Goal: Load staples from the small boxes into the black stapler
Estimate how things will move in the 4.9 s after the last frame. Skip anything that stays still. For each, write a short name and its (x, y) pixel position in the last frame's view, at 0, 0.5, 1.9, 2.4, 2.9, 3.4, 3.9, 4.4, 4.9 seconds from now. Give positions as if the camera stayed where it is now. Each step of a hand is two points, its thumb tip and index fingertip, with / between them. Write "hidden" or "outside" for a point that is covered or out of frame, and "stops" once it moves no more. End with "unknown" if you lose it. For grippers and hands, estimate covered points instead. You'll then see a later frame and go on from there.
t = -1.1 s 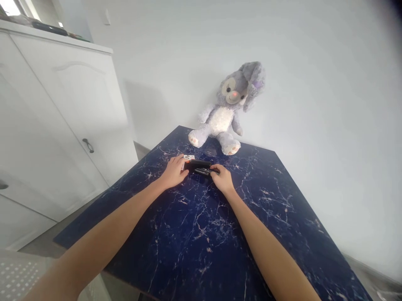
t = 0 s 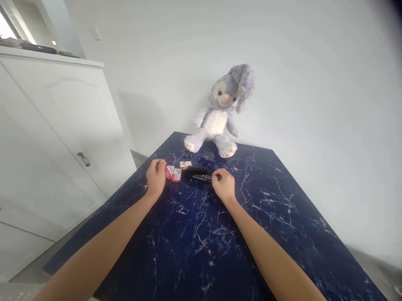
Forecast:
black stapler with orange button: (197, 174) (198, 176) (206, 177) stops
red and white staple box: (177, 175) (177, 175) (191, 171) (192, 174) (189, 178) (188, 178) (189, 176) (189, 175) (192, 178)
red and white staple box: (168, 174) (171, 184) (174, 194) stops
left hand: (162, 162)/(164, 163) (170, 166)/(171, 168) (188, 178)/(189, 168) (187, 175)/(188, 170) (186, 176)/(186, 173) (184, 175)/(185, 172) (185, 175)/(185, 172) (185, 175)/(185, 171) (188, 186)/(191, 174)
right hand: (216, 177)/(212, 179) (214, 175)/(210, 175) (205, 178)/(199, 169) (209, 176)/(203, 172) (204, 176)/(201, 172) (202, 179)/(197, 170) (204, 177)/(201, 174) (204, 175)/(204, 169) (208, 173)/(205, 170)

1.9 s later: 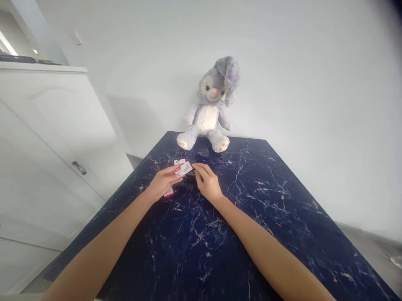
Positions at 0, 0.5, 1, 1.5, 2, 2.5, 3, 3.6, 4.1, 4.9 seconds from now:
red and white staple box: (183, 169) (184, 172) (182, 175) (181, 175) (181, 174) (181, 172) (184, 175) (186, 178) (184, 179) hidden
left hand: (181, 176)/(182, 166) (180, 173)/(181, 168) (179, 174)/(179, 171) (177, 173)/(178, 170) (178, 173)/(178, 170) (178, 173)/(178, 169) (182, 184)/(185, 171) (184, 183)/(187, 173) (186, 185)/(184, 167) (179, 180)/(181, 166)
right hand: (198, 173)/(190, 166) (201, 172)/(195, 168) (196, 172)/(193, 168) (195, 175)/(189, 166) (196, 173)/(193, 171) (196, 171)/(196, 165) (200, 168)/(197, 166) (198, 172)/(194, 169) (196, 176)/(190, 170) (206, 172)/(204, 169)

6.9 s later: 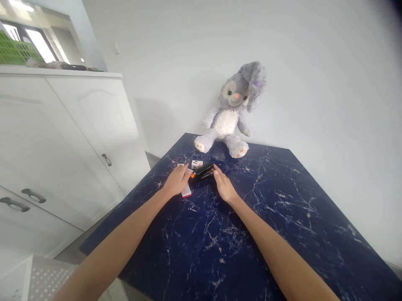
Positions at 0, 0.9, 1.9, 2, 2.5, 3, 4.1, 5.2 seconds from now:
black stapler with orange button: (202, 175) (204, 174) (248, 218) (246, 217) (250, 216) (254, 217) (254, 217) (279, 223)
red and white staple box: (188, 172) hidden (213, 209) (212, 209) (213, 207) (214, 206) (214, 202) (256, 233)
red and white staple box: (180, 166) hidden (220, 193) (218, 191) (215, 193) (212, 194) (213, 192) (220, 184)
small white box with black picture: (197, 164) (196, 164) (235, 201) stops
left hand: (189, 171)/(189, 164) (202, 184)/(200, 170) (225, 225)/(225, 212) (224, 222)/(224, 211) (223, 217)/(224, 213) (208, 196)/(206, 195) (213, 212)/(219, 201) (222, 207)/(229, 198)
right hand: (215, 172)/(213, 164) (197, 166)/(196, 162) (253, 198)/(243, 197) (260, 202)/(250, 199) (258, 229)/(251, 219) (263, 225)/(259, 214) (278, 231)/(270, 221) (261, 248)/(261, 231)

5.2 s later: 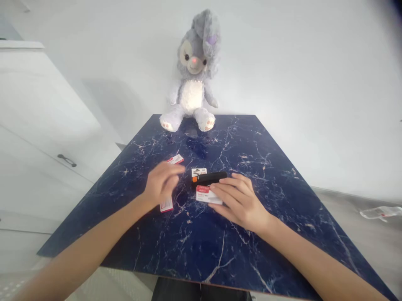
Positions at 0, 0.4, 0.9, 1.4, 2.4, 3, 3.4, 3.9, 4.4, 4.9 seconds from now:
red and white staple box: (209, 195) (213, 192) (210, 196) (194, 184) (197, 180) (202, 182) (203, 198) (202, 198) (201, 195) (200, 194)
red and white staple box: (175, 160) (177, 174) (167, 178) stops
left hand: (179, 181)/(186, 171) (175, 168)/(181, 172) (200, 194)/(206, 187) (188, 179)/(190, 178) (189, 180)/(191, 177) (192, 187)/(198, 177) (201, 204)/(205, 189) (201, 202)/(204, 191) (201, 198)/(204, 187) (196, 193)/(204, 186)
right hand: (215, 205)/(210, 192) (218, 200)/(215, 184) (212, 208)/(209, 189) (218, 198)/(214, 185) (239, 180)/(241, 183) (228, 182)/(224, 186) (218, 193)/(214, 193) (216, 193)/(213, 195) (216, 195)/(210, 195) (214, 196)/(207, 190)

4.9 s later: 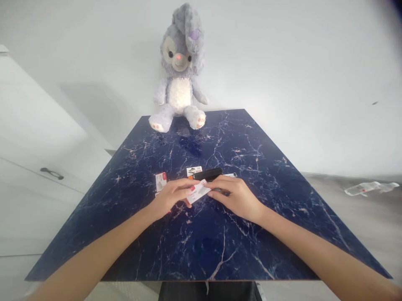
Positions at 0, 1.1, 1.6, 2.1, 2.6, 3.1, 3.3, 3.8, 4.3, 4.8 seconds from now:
red and white staple box: (198, 191) (198, 192) (186, 194) (187, 197) stops
silver strip of staples: hidden hidden hidden hidden hidden hidden hidden hidden (239, 161) (228, 173)
left hand: (193, 191)/(201, 183) (194, 198)/(199, 185) (184, 191)/(190, 184) (178, 177)/(180, 183) (179, 178)/(182, 183) (180, 178)/(181, 185) (180, 178)/(181, 185) (178, 177)/(182, 177) (180, 177)/(184, 177) (187, 190)/(190, 177)
right hand: (212, 193)/(204, 187) (212, 194)/(205, 188) (231, 167)/(229, 161) (226, 178)/(220, 166) (232, 177)/(227, 174) (234, 165)/(229, 164) (233, 169)/(227, 167) (232, 176)/(226, 169) (242, 161)/(239, 162) (228, 173)/(225, 175)

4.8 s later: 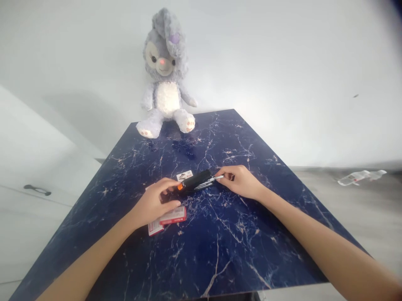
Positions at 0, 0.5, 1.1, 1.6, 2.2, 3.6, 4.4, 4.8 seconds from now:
silver strip of staples: (219, 177) (219, 168) (223, 170) (218, 175) (216, 176) (213, 186) stops
right hand: (218, 178)/(216, 179) (219, 171)/(214, 169) (218, 173)/(217, 168) (215, 178)/(213, 174) (215, 178)/(213, 177) (211, 191)/(209, 185) (214, 190)/(210, 186) (214, 187)/(210, 189)

